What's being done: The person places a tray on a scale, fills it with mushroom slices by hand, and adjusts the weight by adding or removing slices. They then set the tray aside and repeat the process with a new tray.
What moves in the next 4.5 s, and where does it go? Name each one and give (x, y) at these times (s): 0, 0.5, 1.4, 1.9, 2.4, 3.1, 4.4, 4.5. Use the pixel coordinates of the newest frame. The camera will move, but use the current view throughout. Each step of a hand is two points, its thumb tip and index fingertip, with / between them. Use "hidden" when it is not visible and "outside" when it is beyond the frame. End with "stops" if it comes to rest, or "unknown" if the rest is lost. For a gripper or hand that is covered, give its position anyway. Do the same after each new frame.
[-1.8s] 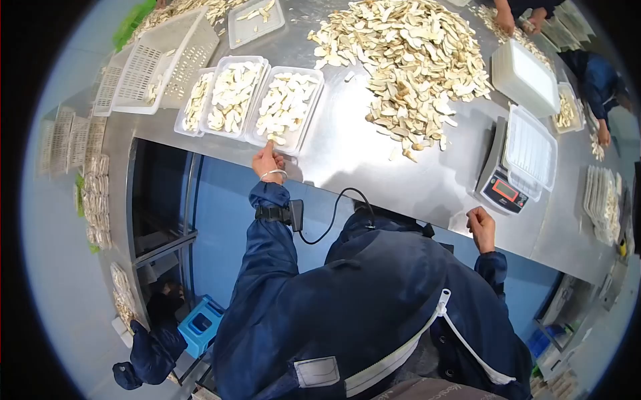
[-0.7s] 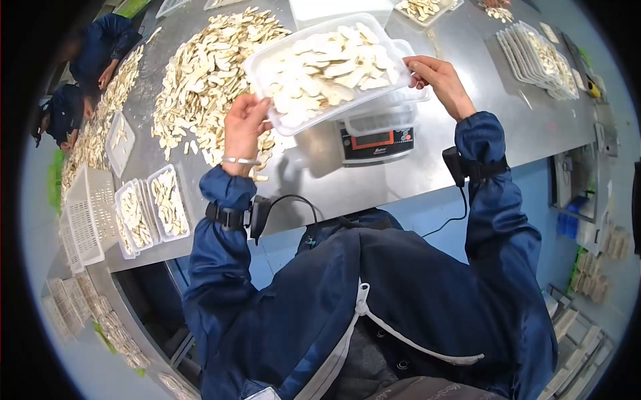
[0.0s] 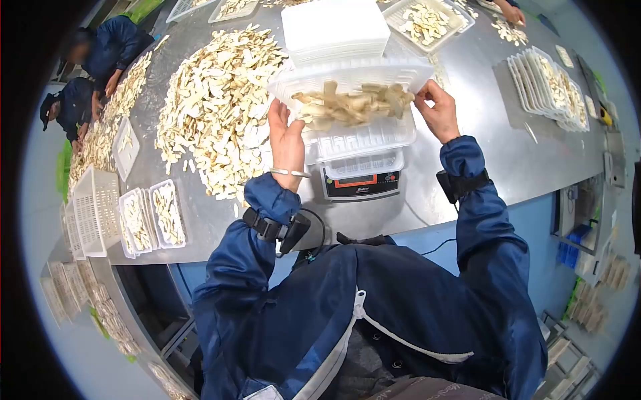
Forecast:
clear plastic tray: (351, 90) (366, 30) (349, 14) stops
clear plastic tray: (359, 135) (359, 135) (324, 116) (328, 125) (353, 131) stops
clear plastic tray: (362, 148) (362, 148) (362, 148) (451, 116) (343, 123) (354, 126) stops
handful of mushroom slices: hidden hidden hidden hidden hidden (227, 177) (215, 140) (215, 140)
portion of mushroom slices: (353, 104) (354, 116) (324, 117) (325, 125) hidden hidden hidden hidden
left hand: (300, 123)/(279, 98) (302, 146)/(301, 129) (273, 151)/(275, 145) (277, 155)/(279, 148) (270, 171)/(262, 164) (228, 208)/(198, 178) (212, 159)/(205, 132) (212, 158)/(206, 131)
right hand: (414, 97)/(421, 97) (421, 60)/(429, 65) (398, 124)/(401, 118) (486, 110)/(486, 103) (361, 83)/(350, 77) (255, 194)/(273, 168) (223, 149)/(228, 123) (218, 149)/(224, 123)

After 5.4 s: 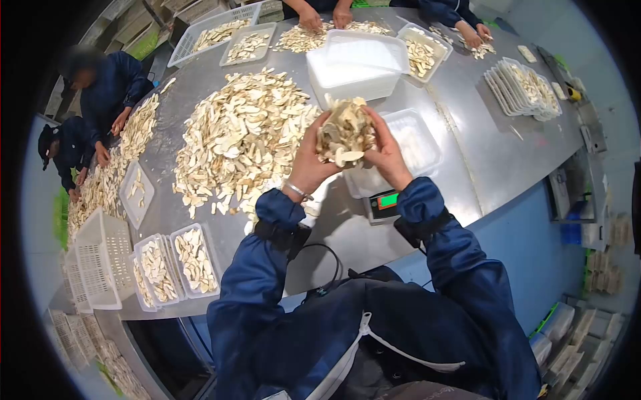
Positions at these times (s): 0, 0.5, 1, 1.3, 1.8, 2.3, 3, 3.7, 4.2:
handful of mushroom slices: (346, 132) (393, 146) stops
left hand: (352, 164)/(329, 115) (375, 160)/(394, 135) (361, 149)/(367, 118) (366, 152)/(386, 130) (368, 145)/(383, 120) (339, 160)/(332, 144) (300, 156)/(298, 143) (360, 126)/(366, 121) (363, 144)/(364, 133)
right hand: (365, 154)/(365, 107) (422, 148)/(409, 130) (472, 156)/(460, 141) (474, 173)/(463, 160) (473, 167)/(462, 155) (467, 169)/(457, 158) (468, 167)/(459, 158) (475, 171)/(467, 161) (432, 139)/(426, 126)

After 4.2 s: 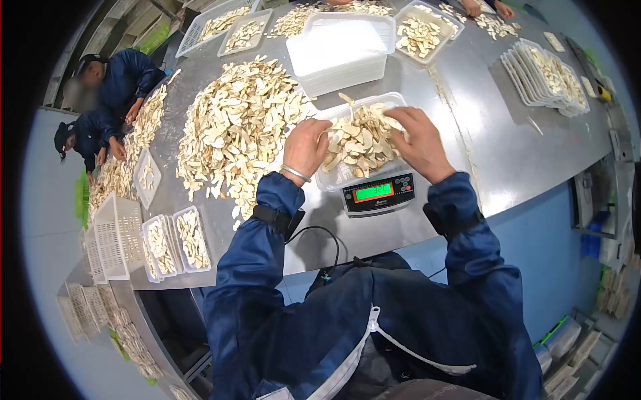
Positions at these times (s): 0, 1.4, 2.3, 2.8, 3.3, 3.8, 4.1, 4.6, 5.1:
left hand: (325, 135)/(327, 124) (303, 129)/(331, 130) (366, 160)/(369, 146) (327, 140)/(330, 134) (320, 134)/(361, 147) (339, 168)/(345, 155) (347, 160)/(350, 157) (300, 177)/(313, 171) (272, 187)/(271, 177)
right hand: (398, 129)/(391, 114) (360, 137)/(359, 127) (418, 145)/(416, 134) (384, 124)/(381, 117) (362, 130)/(353, 120) (398, 154)/(385, 145) (400, 149)/(395, 138) (392, 145)/(386, 125) (451, 177)/(450, 172)

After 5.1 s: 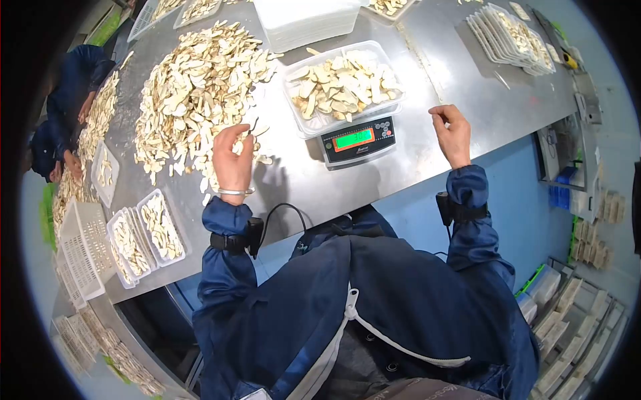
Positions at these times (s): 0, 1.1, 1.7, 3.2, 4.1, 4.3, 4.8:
left hand: (249, 139)/(247, 128) (325, 105)/(320, 99) (319, 117)/(315, 115) (338, 100)/(333, 80) (307, 89)/(285, 70) (299, 88)/(277, 74) (294, 103)/(278, 95)
right hand: (436, 116)/(434, 112) (401, 70)/(396, 63) (389, 62)/(387, 58) (373, 92)/(364, 75) (402, 75)/(400, 68) (395, 82)/(391, 78) (401, 84)/(396, 76)

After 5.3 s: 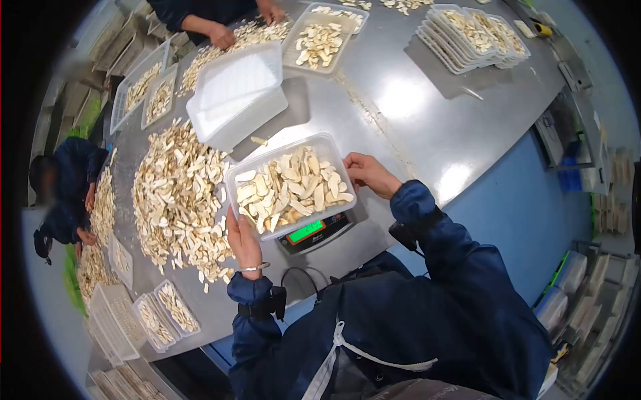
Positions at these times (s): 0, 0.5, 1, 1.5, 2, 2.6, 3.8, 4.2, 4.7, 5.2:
clear plastic tray: (238, 78) (238, 78) (238, 78) (238, 78) (260, 131) (274, 183) (267, 193) (270, 191) (282, 187) (286, 190)
clear plastic tray: (290, 188) (413, 82) (419, 58) stops
clear plastic tray: (290, 185) (414, 79) (418, 56) stops
clear plastic tray: hidden hidden hidden hidden (220, 99) (220, 99) (219, 98) (218, 96) (228, 127) (283, 178)
handful of mushroom slices: (290, 187) (414, 79) (418, 56) stops
left hand: (240, 216)/(234, 203) (284, 168)/(280, 156) (279, 180)/(274, 173) (254, 208)/(257, 194) (209, 262)/(203, 248) (302, 244)/(300, 228) (300, 245)/(293, 232) (302, 244)/(295, 231) (304, 238)/(300, 225) (286, 275)/(281, 265)
right hand: (344, 172)/(345, 174) (445, 110)/(445, 108) (449, 90)/(448, 89) (304, 76)/(309, 64) (288, 85)/(288, 83) (240, 109)/(237, 107) (237, 115)/(230, 114) (229, 109)/(225, 107) (257, 147)/(246, 149) (343, 193)/(334, 173)

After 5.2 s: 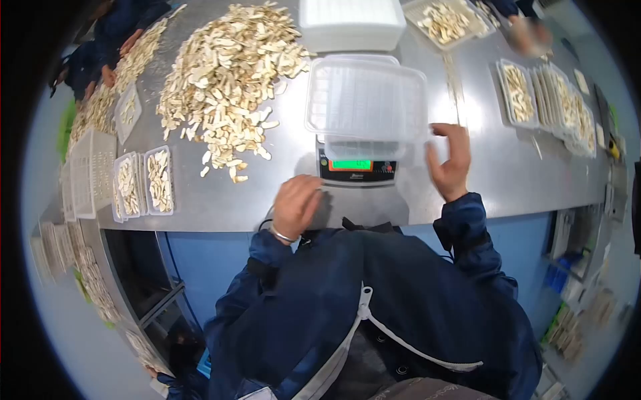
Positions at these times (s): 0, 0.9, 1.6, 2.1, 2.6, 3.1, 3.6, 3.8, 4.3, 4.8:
clear plastic tray: (364, 112) (364, 112) (364, 112) (364, 112) (364, 112) (364, 112) (364, 112) (364, 112) (364, 112) (408, 112)
clear plastic tray: (367, 99) (367, 99) (367, 99) (367, 99) (367, 99) (367, 99) (367, 99) (367, 99) (350, 94) (322, 99)
clear plastic tray: (158, 180) (158, 180) (157, 183) (167, 171) (333, 67) (376, 61) (390, 5) (362, 4) (374, 4) (374, 4)
portion of mushroom slices: (158, 180) (158, 180) (157, 183) (167, 171) (333, 67) (374, 71) (368, 99) (368, 99) (348, 92) (322, 98)
left hand: (316, 194)/(319, 181) (214, 197)/(214, 191) (168, 208)/(172, 212) (174, 211)/(173, 215) (268, 100)/(264, 94) (313, 76)/(303, 50) (317, 113)/(320, 78) (298, 106)/(293, 86) (290, 115)/(291, 104) (264, 122)/(266, 112)
right hand: (428, 147)/(433, 125) (393, 156)/(405, 138) (398, 163)/(405, 148) (363, 149)/(362, 136) (417, 90)/(410, 82) (437, 93)/(445, 92) (439, 40)/(448, 44) (412, 14)/(414, 16) (446, 114)/(443, 108) (449, 122)/(451, 115)

